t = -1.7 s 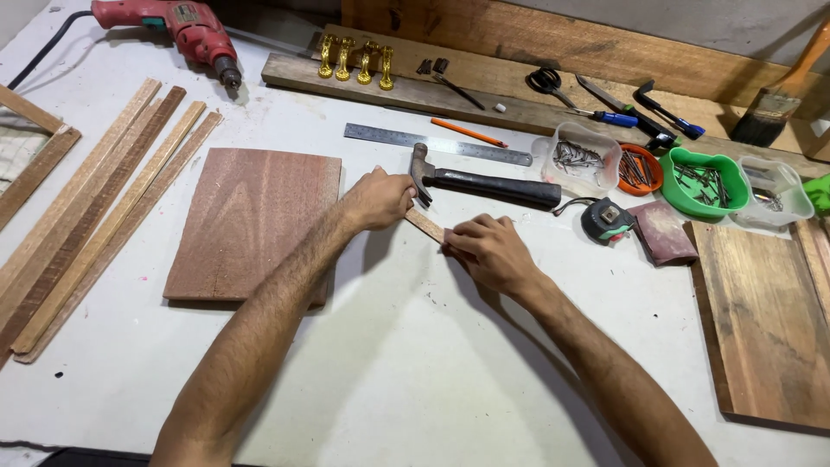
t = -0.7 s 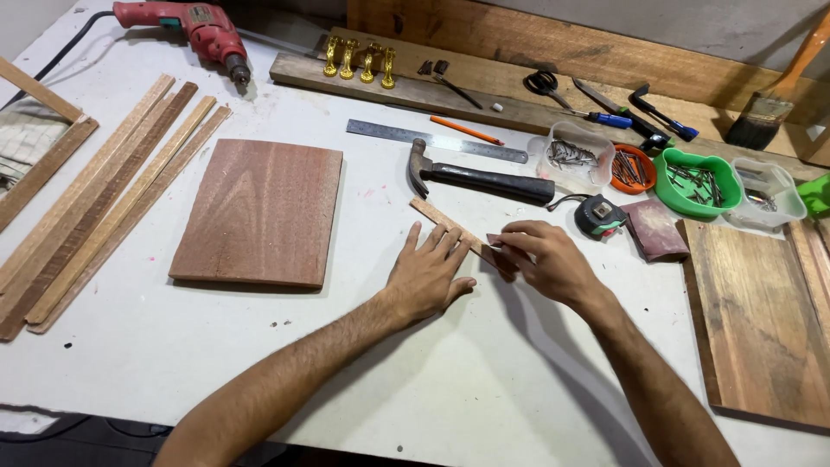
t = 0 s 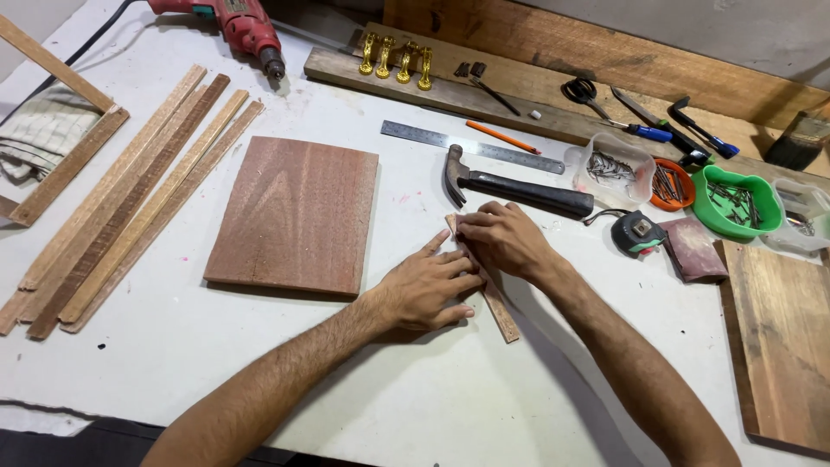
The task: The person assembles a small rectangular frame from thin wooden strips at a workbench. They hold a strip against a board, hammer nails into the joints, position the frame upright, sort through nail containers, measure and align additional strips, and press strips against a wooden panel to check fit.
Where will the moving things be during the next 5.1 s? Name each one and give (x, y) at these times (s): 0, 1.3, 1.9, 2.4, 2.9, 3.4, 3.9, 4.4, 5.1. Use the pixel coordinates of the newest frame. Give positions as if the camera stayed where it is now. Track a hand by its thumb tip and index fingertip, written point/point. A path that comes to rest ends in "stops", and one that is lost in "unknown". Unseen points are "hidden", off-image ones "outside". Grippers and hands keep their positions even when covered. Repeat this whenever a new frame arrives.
short thin wooden strip: (482, 279) (513, 254) (550, 244) (549, 244) (548, 244) (521, 223) (489, 192) (537, 189) (685, 225)
small folded maroon sandpaper: (459, 228) (565, 242) (562, 237) (565, 238) (579, 230) (611, 214) (514, 210) (571, 207) (719, 249)
left hand: (472, 311)/(477, 277) (499, 259)/(498, 250) (542, 236)/(546, 234) (537, 238)/(541, 239) (531, 237)/(536, 241) (530, 213)/(526, 198) (486, 190)/(483, 178) (528, 183)/(525, 170) (682, 220)/(672, 206)
right hand: (471, 242)/(461, 227) (570, 255)/(567, 240) (568, 254)/(564, 237) (577, 255)/(565, 238) (581, 243)/(577, 231) (610, 217)/(612, 211) (518, 224)/(514, 204) (574, 220)/(572, 199) (720, 264)/(722, 241)

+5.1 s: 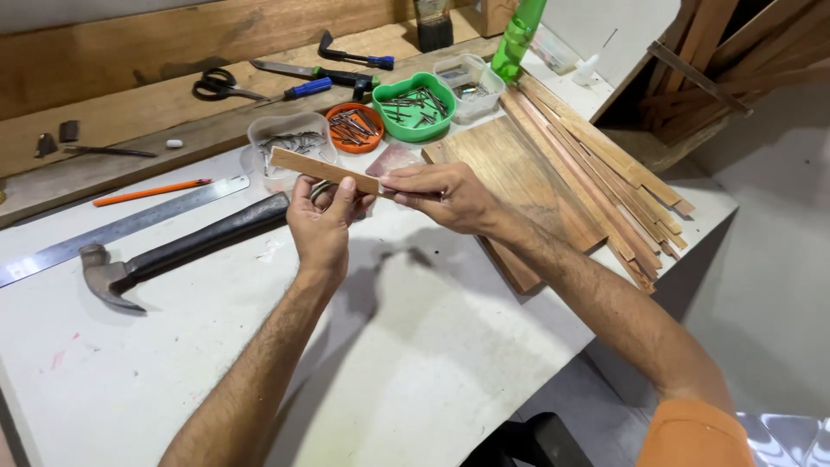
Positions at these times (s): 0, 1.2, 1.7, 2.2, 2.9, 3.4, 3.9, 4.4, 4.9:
short thin wooden strip: (357, 182) (345, 194) (301, 193) (294, 209) (279, 207) (288, 218) (343, 245) (347, 248) (340, 250)
small folded maroon sandpaper: (388, 189) (398, 204) (351, 201) (345, 214) (292, 216) (289, 217) (304, 183) (321, 180) (335, 174)
left hand: (347, 181)/(336, 171) (317, 191)/(304, 180) (271, 192)/(261, 185) (263, 207)/(254, 199) (285, 216)/(290, 205) (274, 211)/(262, 198) (326, 230)/(319, 213) (337, 231)/(334, 211) (327, 237)/(322, 219)
right hand: (398, 202)/(384, 182) (402, 219)/(391, 197) (357, 216)/(343, 195) (355, 229)/(337, 206) (303, 236)/(289, 211) (296, 228)/(284, 200) (307, 192)/(299, 166) (324, 191)/(321, 166) (338, 183)/(331, 160)

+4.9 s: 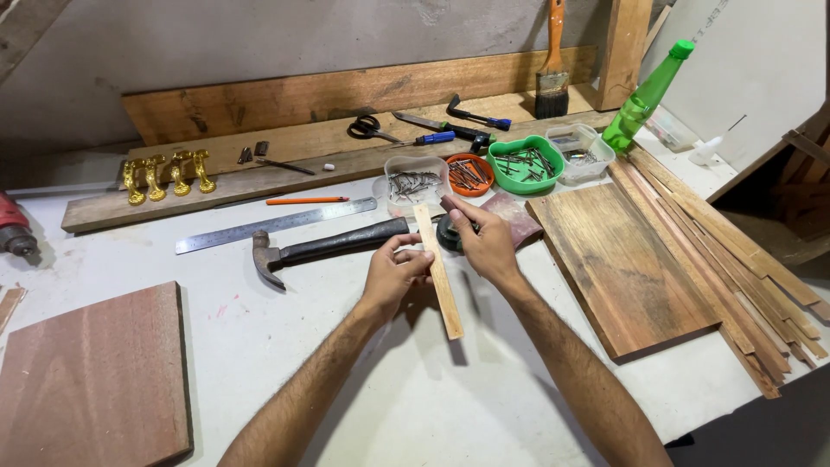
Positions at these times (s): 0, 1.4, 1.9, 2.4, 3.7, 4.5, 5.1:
short thin wooden strip: (438, 271) (269, 310) (302, 280) (320, 266) (336, 266) (316, 241) (349, 267)
small folded maroon sandpaper: (450, 206) (309, 256) (368, 232) (371, 223) (390, 217) (414, 209) (344, 227)
left hand: (431, 257)/(428, 242) (240, 326)/(252, 345) (279, 296)/(295, 313) (297, 280)/(311, 298) (313, 283)/(323, 297) (288, 278)/(310, 284) (336, 293)/(341, 288)
right hand: (451, 213)/(448, 195) (288, 283)/(274, 267) (347, 266)/(340, 244) (359, 247)/(354, 228) (375, 243)/(375, 223) (411, 201)/(406, 200) (332, 243)/(334, 249)

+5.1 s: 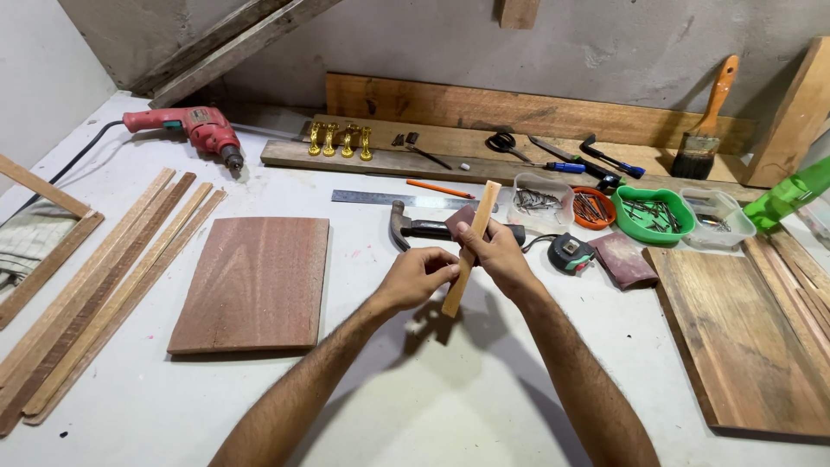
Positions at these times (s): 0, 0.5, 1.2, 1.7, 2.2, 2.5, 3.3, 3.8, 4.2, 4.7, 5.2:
short thin wooden strip: (471, 249) (399, 211) (406, 209) (490, 238) (435, 243) (297, 244) (89, 250) (94, 249) (98, 247) (98, 247) hidden
small folded maroon sandpaper: (462, 221) (432, 227) (459, 252) (552, 283) (559, 289) stops
left hand: (456, 266)/(458, 265) (421, 228)/(420, 227) (404, 219)/(416, 225) (477, 241)/(482, 251) (444, 251)/(430, 257) (329, 247)/(310, 233) (147, 266)/(121, 255) (137, 275)/(125, 258) (173, 257)/(161, 242) (391, 250)/(388, 235) (594, 289)/(595, 278)
right hand: (464, 225)/(460, 232) (432, 246)/(429, 223) (462, 273)/(454, 254) (556, 294)/(565, 285) (467, 264)/(464, 255) (367, 261)/(369, 245) (191, 259)/(183, 240) (157, 262)/(142, 246) (204, 249)/(185, 229) (437, 255)/(429, 232) (666, 305)/(668, 284)

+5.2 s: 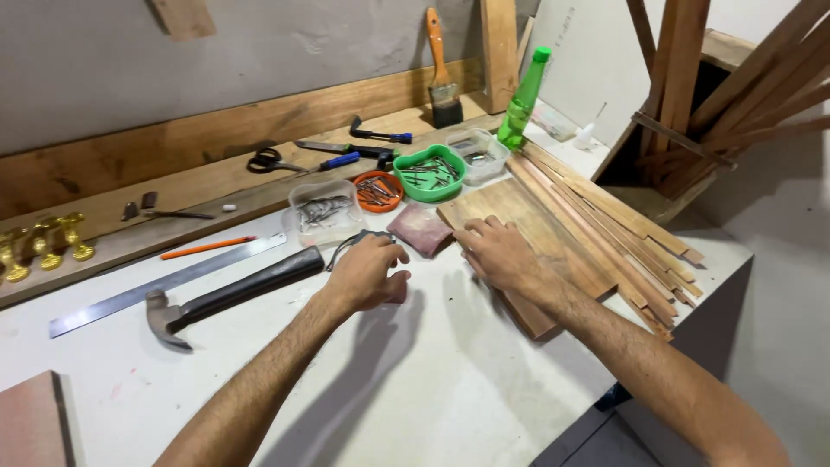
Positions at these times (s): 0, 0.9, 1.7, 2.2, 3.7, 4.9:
short thin wooden strip: hidden hidden hidden hidden (622, 223) (507, 183)
left hand: (402, 278)/(399, 266) (587, 218)/(579, 203) (589, 222)/(588, 200) (596, 222)/(592, 190) (604, 226)/(587, 208) (497, 213)/(493, 211)
right hand: (466, 257)/(459, 237) (587, 225)/(600, 208) (606, 195)/(608, 194) (597, 189)/(594, 198) (604, 201)/(603, 195) (517, 157)/(525, 129)

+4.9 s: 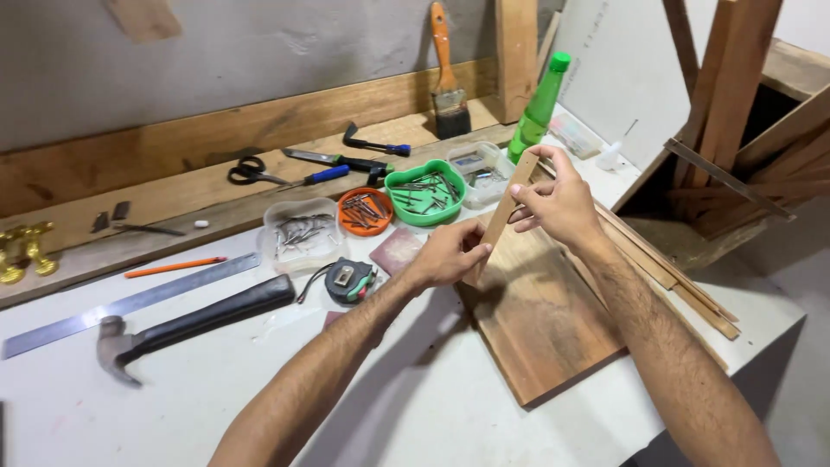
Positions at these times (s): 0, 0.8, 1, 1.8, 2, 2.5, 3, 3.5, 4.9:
small folded maroon sandpaper: (335, 320) (338, 330) (337, 327) (303, 331) (307, 354) (278, 375) (312, 364) (324, 344) (301, 369)
short thin wooden strip: (503, 215) (278, 314) (240, 322) (272, 371) (264, 388) (248, 398) (266, 389) (260, 385) (257, 388)
left hand: (490, 249)/(486, 243) (260, 344)/(258, 314) (228, 352)/(224, 314) (251, 373)/(252, 383) (250, 391)/(247, 382) (244, 410)/(243, 395) (245, 417)/(244, 406) (243, 404)/(245, 402) (228, 402)/(238, 401)
right hand: (514, 188)/(528, 154) (324, 364)/(317, 338) (320, 351)/(318, 331) (275, 364)/(278, 351) (292, 391)/(284, 371) (271, 401)/(251, 391) (304, 392)/(292, 382) (308, 377)/(299, 368) (297, 402)/(271, 378)

